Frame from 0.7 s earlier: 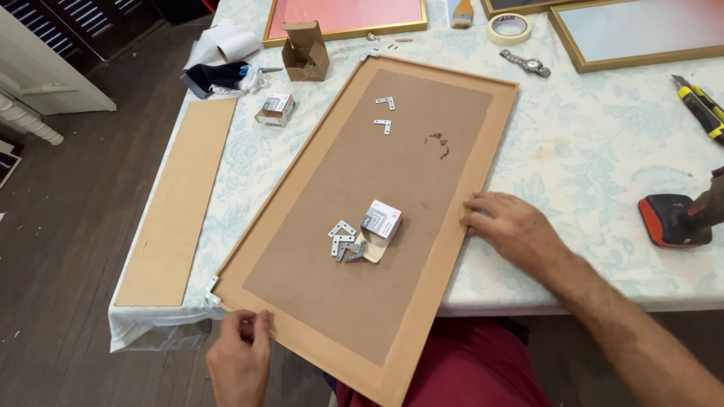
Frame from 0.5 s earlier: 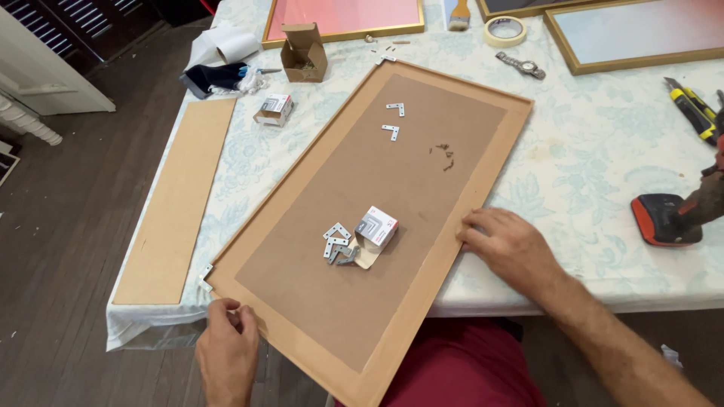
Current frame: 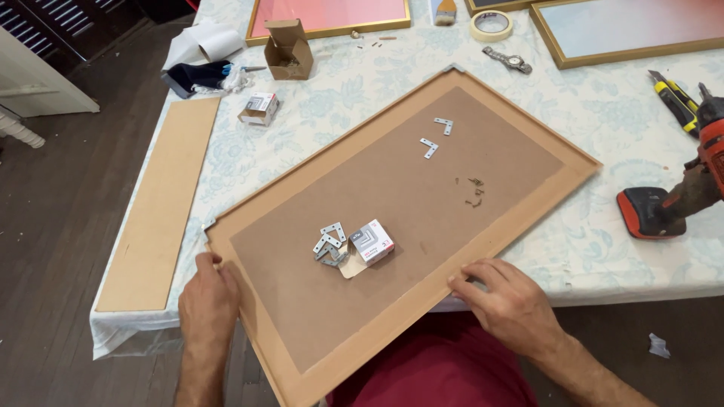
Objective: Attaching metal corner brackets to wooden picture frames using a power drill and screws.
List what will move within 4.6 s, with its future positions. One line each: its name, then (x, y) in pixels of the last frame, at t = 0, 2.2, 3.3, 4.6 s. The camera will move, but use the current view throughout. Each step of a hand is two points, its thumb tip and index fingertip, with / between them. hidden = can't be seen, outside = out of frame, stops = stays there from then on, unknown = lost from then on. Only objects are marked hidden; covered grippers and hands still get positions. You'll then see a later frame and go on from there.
wooden picture frame with brown backing: (390, 220) (403, 202) (453, 199) (465, 192)
left hand: (221, 270)/(216, 264) (229, 185)/(221, 175) (282, 159)/(279, 148) (285, 160)/(276, 146)
right hand: (465, 279)/(454, 282) (661, 194)/(650, 168) (674, 217)/(674, 205) (539, 156)/(537, 143)

